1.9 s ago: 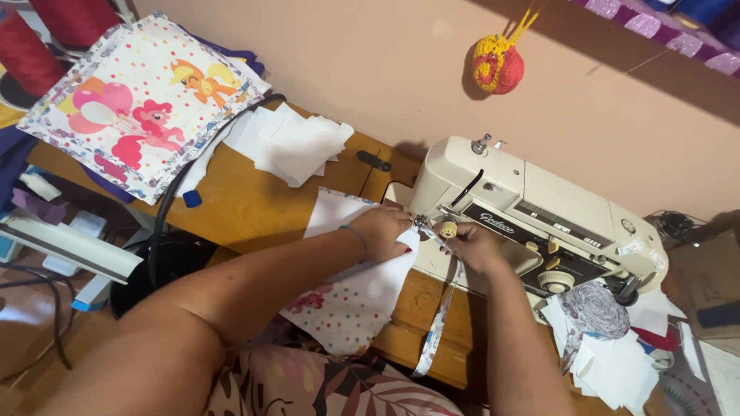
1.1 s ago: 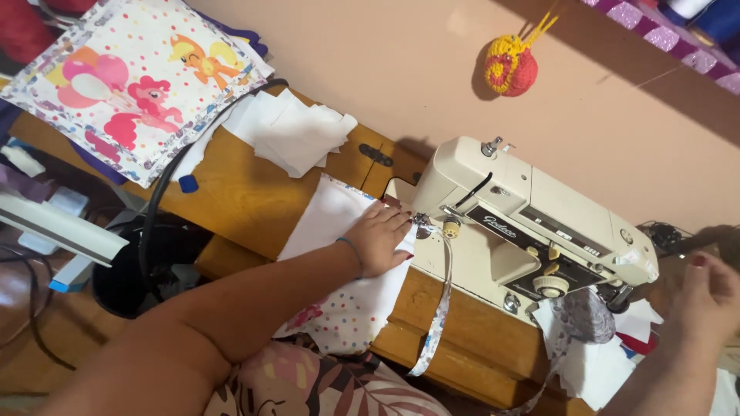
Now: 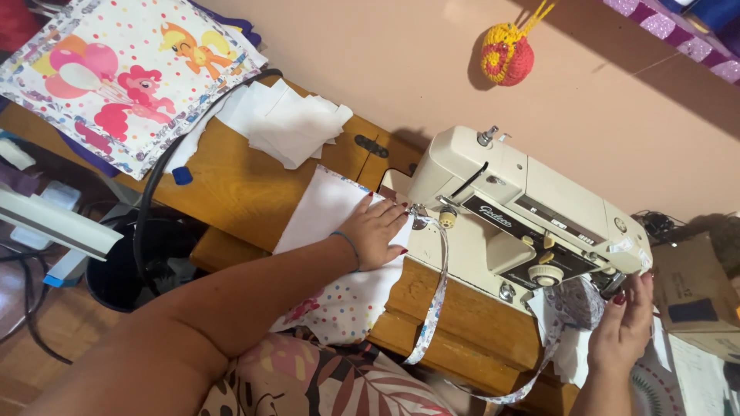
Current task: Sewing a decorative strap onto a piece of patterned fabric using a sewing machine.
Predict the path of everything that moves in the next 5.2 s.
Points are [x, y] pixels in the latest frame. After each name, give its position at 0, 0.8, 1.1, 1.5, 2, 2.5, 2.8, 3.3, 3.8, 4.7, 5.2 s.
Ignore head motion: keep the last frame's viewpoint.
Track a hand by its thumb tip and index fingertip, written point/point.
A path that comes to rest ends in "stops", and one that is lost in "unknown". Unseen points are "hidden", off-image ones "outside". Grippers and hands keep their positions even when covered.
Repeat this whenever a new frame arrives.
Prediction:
floral decorative strap: [439, 295] [438, 298] [452, 293] [444, 295] [412, 296] [409, 296] [404, 296] [402, 299] [397, 303] [389, 307] [397, 296]
left hand: [404, 250]/[407, 215] [404, 230]/[408, 220] [405, 216]/[405, 220] [405, 215]/[406, 216] [404, 218]/[408, 217] [402, 209]/[410, 212] [402, 214]/[406, 215] [394, 221]/[392, 223] [397, 224]/[398, 225] [403, 254]/[408, 226] [403, 258]/[408, 228]
right hand: [621, 299]/[639, 277] [434, 227]/[427, 224] [436, 240]/[423, 228] [426, 253]/[412, 232] [407, 247]/[410, 227] [405, 242]/[409, 230] [402, 244]/[407, 230] [403, 255]/[403, 239] [401, 267]/[392, 260] [393, 298]/[399, 288] [429, 284]/[428, 279]

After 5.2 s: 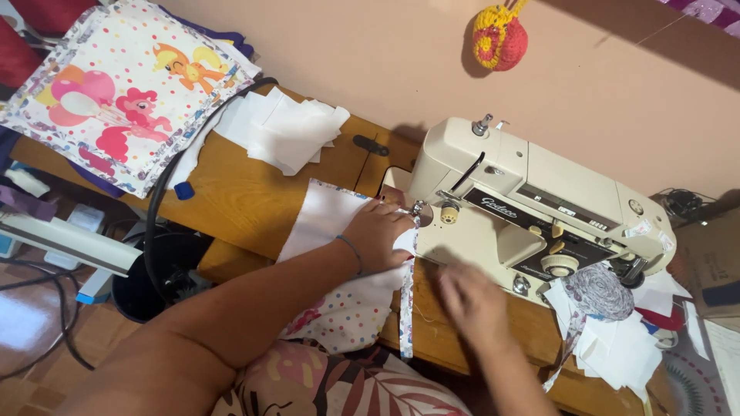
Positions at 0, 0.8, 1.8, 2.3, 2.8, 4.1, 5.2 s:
right hand: [435, 282]/[433, 277] [435, 247]/[419, 231] [435, 255]/[413, 231] [433, 255]/[412, 230] [427, 250]/[412, 230] stops

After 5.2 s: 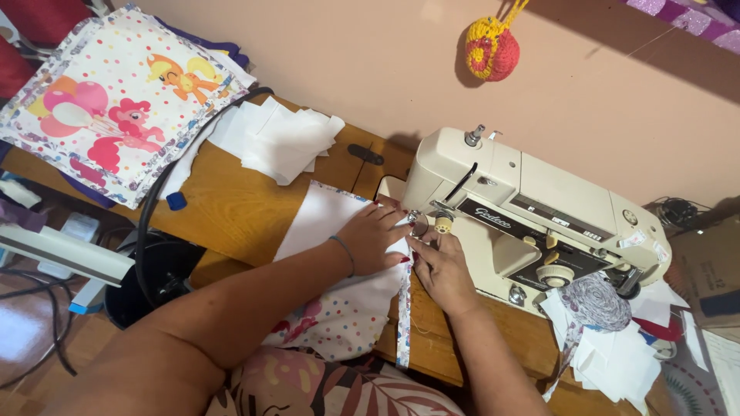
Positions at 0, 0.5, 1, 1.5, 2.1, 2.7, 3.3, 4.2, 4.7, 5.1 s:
left hand: [402, 256]/[410, 227] [402, 260]/[411, 229] [402, 260]/[410, 229] [395, 259]/[407, 235] [392, 262]/[405, 241] stops
right hand: [420, 257]/[408, 239] [441, 222]/[438, 234] [417, 243]/[416, 252] [402, 256]/[413, 251] [411, 253]/[417, 254] [403, 261]/[415, 255] [405, 262]/[413, 252] [403, 263]/[405, 260] [462, 255]/[463, 255] [661, 224]/[652, 232]

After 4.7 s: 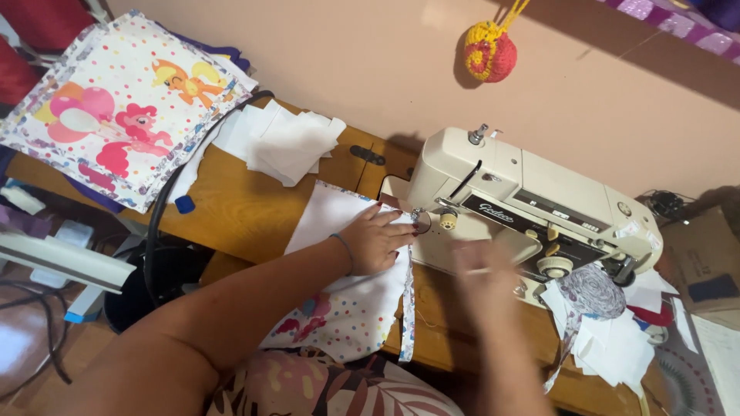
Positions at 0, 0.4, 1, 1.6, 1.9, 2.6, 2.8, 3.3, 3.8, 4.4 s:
right hand: [466, 251]/[467, 251] [652, 216]/[643, 225] [637, 232]/[634, 224] [643, 228]/[639, 232] [653, 242]/[648, 230] [660, 301]/[674, 280] [562, 288]/[559, 277] [434, 218]/[434, 219] [688, 250]/[679, 249] [632, 259]/[658, 226]

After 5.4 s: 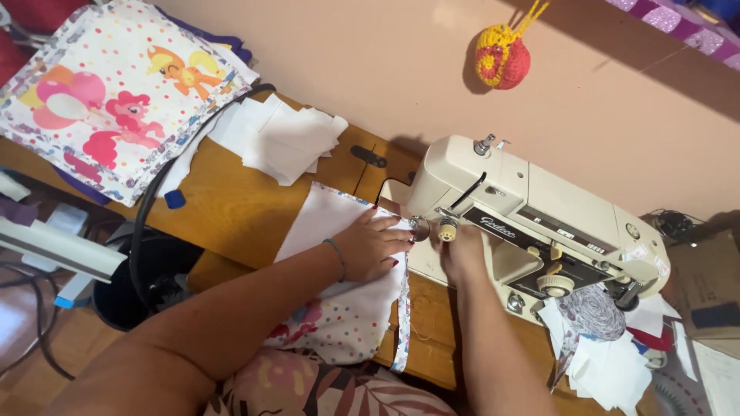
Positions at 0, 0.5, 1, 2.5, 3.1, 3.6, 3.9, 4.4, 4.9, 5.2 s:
sewing machine handwheel: [628, 296] [628, 296] [628, 296] [619, 283] [619, 283] [619, 283] [624, 292] stops
left hand: [392, 262]/[409, 247] [393, 263]/[408, 244] [394, 269]/[407, 244] [393, 271]/[408, 244] stops
right hand: [446, 220]/[438, 233] [444, 211]/[442, 205] [441, 214]/[432, 230] [555, 296]/[639, 257] [557, 296]/[641, 255] [558, 296]/[642, 255] [575, 295]/[650, 253] [660, 237]/[649, 245] [637, 319]/[652, 289] [669, 295]/[674, 263]

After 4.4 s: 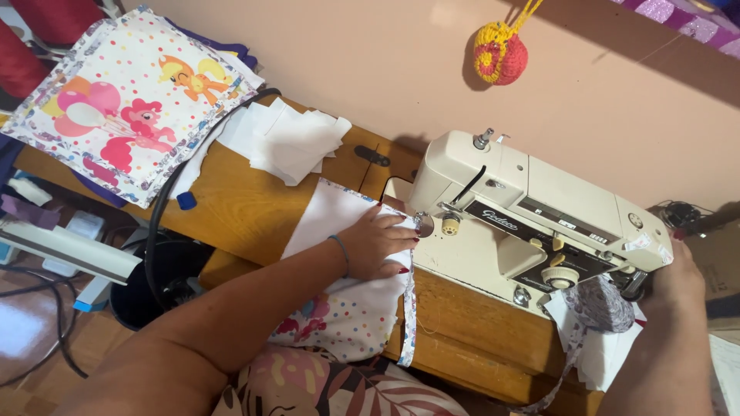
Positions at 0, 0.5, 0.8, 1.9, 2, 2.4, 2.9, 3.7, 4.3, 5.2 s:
right hand: [670, 226]/[660, 235] [647, 307]/[662, 278] [679, 281]/[684, 251] [440, 209]/[442, 206] [439, 208]/[442, 203] [452, 220]/[445, 231] [448, 223]/[443, 231] [447, 223]/[444, 231] [445, 222]/[442, 230] [411, 260]/[419, 247]

